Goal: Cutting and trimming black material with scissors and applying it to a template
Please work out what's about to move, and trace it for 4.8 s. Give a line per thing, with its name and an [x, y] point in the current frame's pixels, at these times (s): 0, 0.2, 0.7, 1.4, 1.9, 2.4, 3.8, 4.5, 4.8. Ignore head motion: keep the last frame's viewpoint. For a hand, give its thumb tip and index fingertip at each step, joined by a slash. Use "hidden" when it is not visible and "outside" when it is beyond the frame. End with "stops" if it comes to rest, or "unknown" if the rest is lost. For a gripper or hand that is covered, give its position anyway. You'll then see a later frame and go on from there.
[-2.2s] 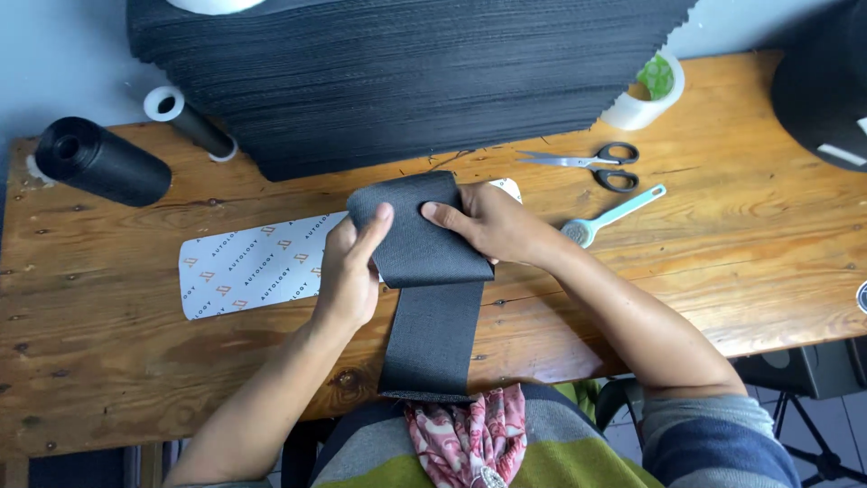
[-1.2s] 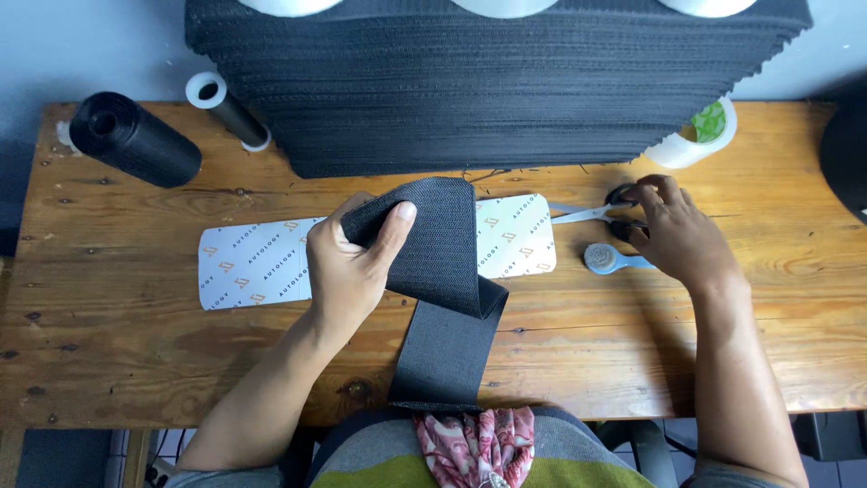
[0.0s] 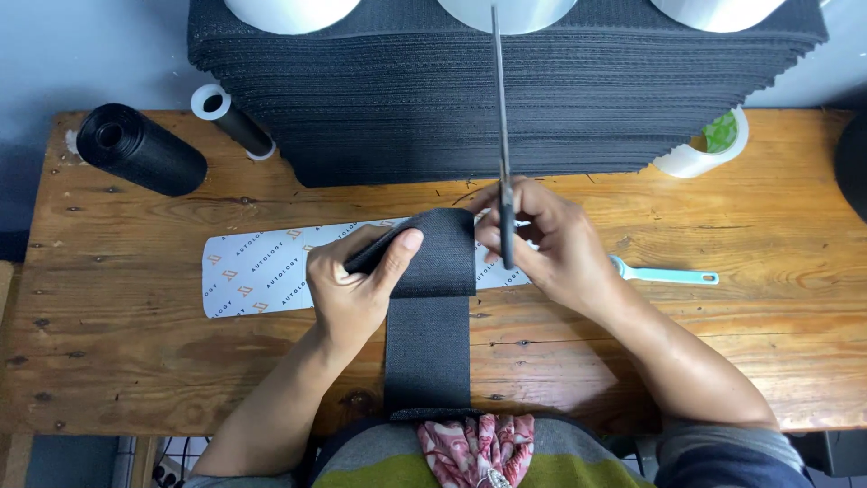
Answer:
black-handled scissors: [505, 174] [503, 215] [472, 234] stops
left hand: [416, 226]/[410, 246] [410, 223]/[404, 247] [396, 227]/[397, 252] stops
right hand: [480, 232]/[491, 229] [486, 296]/[499, 254] [472, 308]/[496, 270] [475, 307]/[501, 271] stops

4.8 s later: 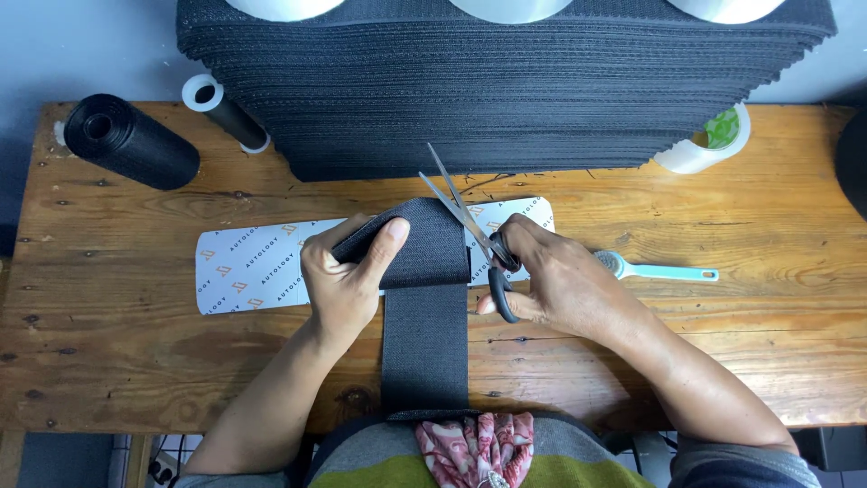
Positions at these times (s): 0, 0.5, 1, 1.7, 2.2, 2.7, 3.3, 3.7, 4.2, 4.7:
black fabric strip: [425, 279] [425, 280] [426, 282] [425, 279] [425, 280] [425, 277] [427, 279] [430, 284] [448, 279] [450, 297]
black-handled scissors: [474, 229] [473, 229] [476, 231] [477, 232] [477, 232] [476, 227] [538, 196] [560, 192] [584, 178] [571, 182]
left hand: [398, 224]/[396, 251] [399, 224]/[398, 252] [404, 222]/[399, 248] [405, 226]/[402, 247] [405, 224]/[403, 247] [405, 220]/[402, 245] [407, 220]/[404, 248] [416, 232]/[409, 257] [438, 221]/[443, 226] [481, 233]/[471, 236]
right hand: [476, 304]/[504, 266] [475, 302]/[506, 263] [475, 302]/[505, 262] [478, 301]/[505, 262] [476, 302]/[507, 264] [477, 300]/[509, 263] [503, 272]/[522, 249] [502, 252]/[509, 238] [522, 226]/[532, 223] [521, 241]/[533, 238]

